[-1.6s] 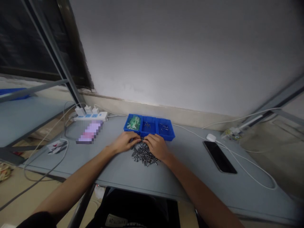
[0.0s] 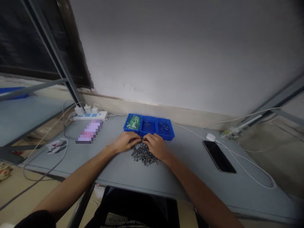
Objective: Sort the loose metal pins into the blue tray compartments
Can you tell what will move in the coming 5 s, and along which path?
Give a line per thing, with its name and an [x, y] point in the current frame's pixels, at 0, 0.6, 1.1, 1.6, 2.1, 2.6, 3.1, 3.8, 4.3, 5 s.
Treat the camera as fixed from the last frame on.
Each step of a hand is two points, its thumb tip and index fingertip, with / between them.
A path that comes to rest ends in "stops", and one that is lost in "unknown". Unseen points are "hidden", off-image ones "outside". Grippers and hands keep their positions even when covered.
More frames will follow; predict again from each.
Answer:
left hand: [140, 141]/[141, 142] [136, 141]/[136, 141] [134, 142]/[135, 143] [138, 143]/[138, 143] [139, 141]/[140, 140] [138, 141]/[139, 143] [138, 142]/[138, 145] stops
right hand: [142, 141]/[143, 141] [153, 130]/[153, 127] [144, 139]/[144, 141] [142, 142]/[143, 141] [143, 142]/[142, 142] [143, 141]/[142, 141] [142, 142]/[144, 142] [141, 144]/[143, 142] [140, 145]/[142, 143] [140, 146]/[141, 142]

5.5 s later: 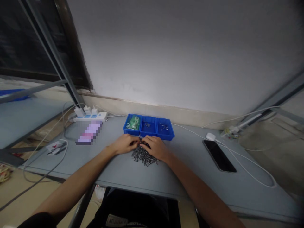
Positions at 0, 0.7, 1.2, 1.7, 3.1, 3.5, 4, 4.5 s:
left hand: [138, 143]/[137, 146] [135, 141]/[136, 141] [139, 142]/[139, 143] [140, 141]/[141, 140] [138, 143]/[137, 146] stops
right hand: [141, 144]/[142, 144] [149, 133]/[150, 134] [142, 144]/[143, 144] [143, 142]/[143, 142] stops

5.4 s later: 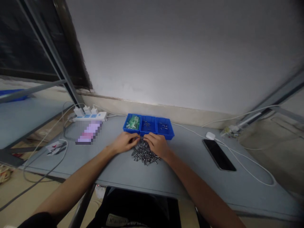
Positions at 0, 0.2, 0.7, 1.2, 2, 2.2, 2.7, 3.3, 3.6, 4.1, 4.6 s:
right hand: [144, 138]/[143, 139] [152, 130]/[153, 125] [144, 140]/[143, 141] [144, 141]/[143, 141] [142, 143]/[142, 142] [142, 143]/[141, 142] [143, 141]/[143, 140] [143, 141]/[143, 139] [142, 141]/[143, 139] [142, 142]/[143, 141] [141, 143]/[143, 142]

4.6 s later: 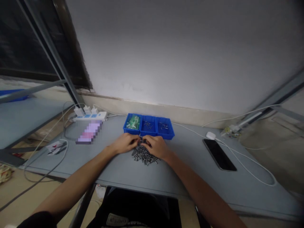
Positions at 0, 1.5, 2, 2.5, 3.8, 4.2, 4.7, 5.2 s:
right hand: [142, 143]/[143, 141] [142, 142]/[144, 143] [142, 142]/[143, 142] [142, 142]/[142, 142] [152, 129]/[153, 125] [147, 136]/[147, 136] [151, 138]/[152, 143] [155, 140]/[151, 144]

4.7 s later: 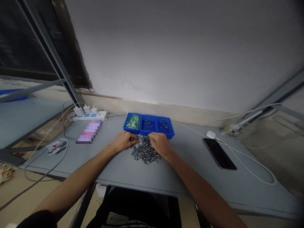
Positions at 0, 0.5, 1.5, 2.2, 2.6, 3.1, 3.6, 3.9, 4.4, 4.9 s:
right hand: [151, 137]/[152, 143] [155, 139]/[151, 143] [153, 136]/[149, 139] [143, 140]/[142, 137] [144, 138]/[143, 139] [144, 137]/[142, 138] [143, 138]/[142, 137] [142, 139]/[143, 140] stops

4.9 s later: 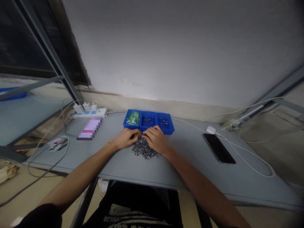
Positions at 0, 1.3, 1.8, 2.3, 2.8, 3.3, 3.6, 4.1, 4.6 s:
right hand: [142, 135]/[143, 137] [141, 136]/[142, 137] [141, 136]/[142, 137] [141, 136]/[143, 138] [141, 136]/[143, 138] [140, 137]/[142, 138] [143, 135]/[143, 137] [156, 122]/[155, 122] [144, 134]/[144, 134]

